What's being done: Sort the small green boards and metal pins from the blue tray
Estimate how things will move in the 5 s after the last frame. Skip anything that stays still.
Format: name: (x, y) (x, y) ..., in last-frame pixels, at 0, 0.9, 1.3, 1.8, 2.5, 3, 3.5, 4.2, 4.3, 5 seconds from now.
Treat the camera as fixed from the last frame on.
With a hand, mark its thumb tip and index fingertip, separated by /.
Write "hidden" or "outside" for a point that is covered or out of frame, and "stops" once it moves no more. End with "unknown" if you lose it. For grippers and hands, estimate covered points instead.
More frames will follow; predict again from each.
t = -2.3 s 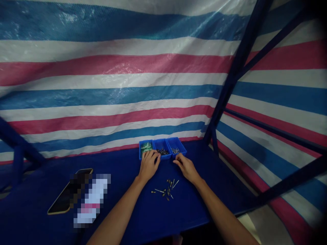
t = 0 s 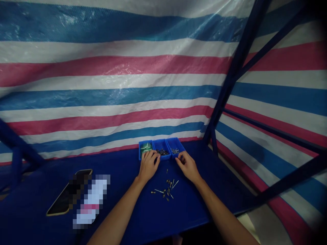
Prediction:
small metal pin: (167, 171) (166, 171) (165, 166) (164, 169) (170, 163) (174, 158) hidden hidden hidden hidden
right hand: (177, 158)/(178, 159) (167, 170)/(169, 170) (166, 171)/(167, 167) (166, 172)/(162, 169) (171, 165)/(169, 165) (176, 159)/(174, 156) (175, 159)/(177, 162) (174, 159)/(178, 161) (174, 159)/(177, 160) (177, 157)/(174, 155)

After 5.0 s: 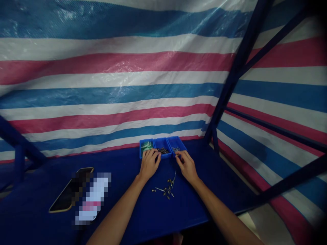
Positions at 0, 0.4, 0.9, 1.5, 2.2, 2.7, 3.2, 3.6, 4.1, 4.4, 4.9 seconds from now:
right hand: (178, 156)/(175, 153) (176, 157)/(177, 158) (177, 156)/(174, 154) (177, 156)/(176, 153) (175, 154)/(170, 152) (173, 154)/(167, 150) (172, 156)/(165, 151) (167, 166)/(163, 161) (161, 177)/(164, 174) (161, 179)/(165, 175) (165, 171)/(170, 171)

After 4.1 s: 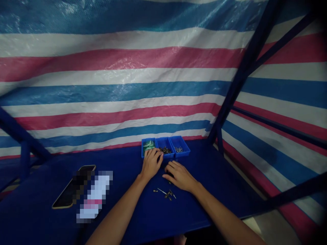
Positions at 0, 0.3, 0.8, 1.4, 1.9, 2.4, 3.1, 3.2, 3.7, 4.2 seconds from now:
handful of small metal pins: hidden hidden hidden (173, 161) (175, 155) (172, 151) stops
right hand: (163, 177)/(166, 174) (163, 179)/(167, 175) (167, 171)/(173, 171) (173, 162)/(171, 161) (177, 158)/(173, 156) (173, 151)/(170, 149) (172, 153)/(173, 154) (173, 153)/(173, 154) (174, 153)/(170, 150) (171, 154)/(171, 152)

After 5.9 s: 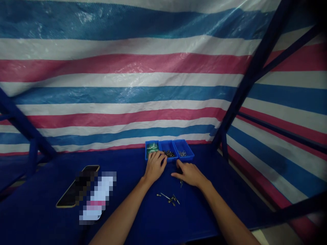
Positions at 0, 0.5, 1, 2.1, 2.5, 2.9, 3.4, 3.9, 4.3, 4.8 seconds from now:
handful of small metal pins: (178, 175) (175, 169) (174, 164) (179, 159) (178, 159) (179, 158) (178, 157) (179, 156) (176, 157) (175, 156)
right hand: (172, 174)/(177, 168) (174, 169)/(175, 170) (174, 165)/(173, 164) (180, 160)/(177, 157) (178, 160)/(178, 160) (180, 159)/(178, 156) (179, 159)/(177, 158) (181, 158)/(176, 154) stops

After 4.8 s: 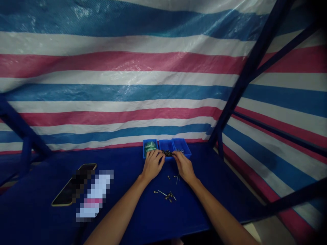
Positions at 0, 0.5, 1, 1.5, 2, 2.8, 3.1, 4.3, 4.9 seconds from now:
right hand: (175, 156)/(171, 153) (174, 158)/(169, 154) (170, 163)/(169, 157) (163, 173)/(165, 171) (165, 169)/(168, 170) (166, 171)/(166, 168) (166, 169)/(167, 169) (181, 154)/(179, 152) (181, 154)/(179, 153)

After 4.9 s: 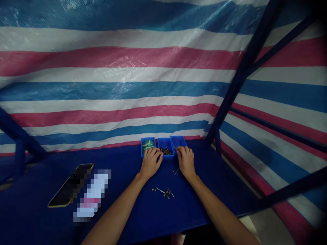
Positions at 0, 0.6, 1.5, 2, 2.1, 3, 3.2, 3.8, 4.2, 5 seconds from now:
right hand: (179, 151)/(177, 150) (179, 151)/(177, 151) (178, 152)/(176, 150) (175, 152)/(176, 153) (174, 153)/(176, 154) (175, 153)/(171, 150) (176, 153)/(172, 149) (175, 153)/(173, 158) (175, 153)/(173, 152) (172, 154)/(174, 154)

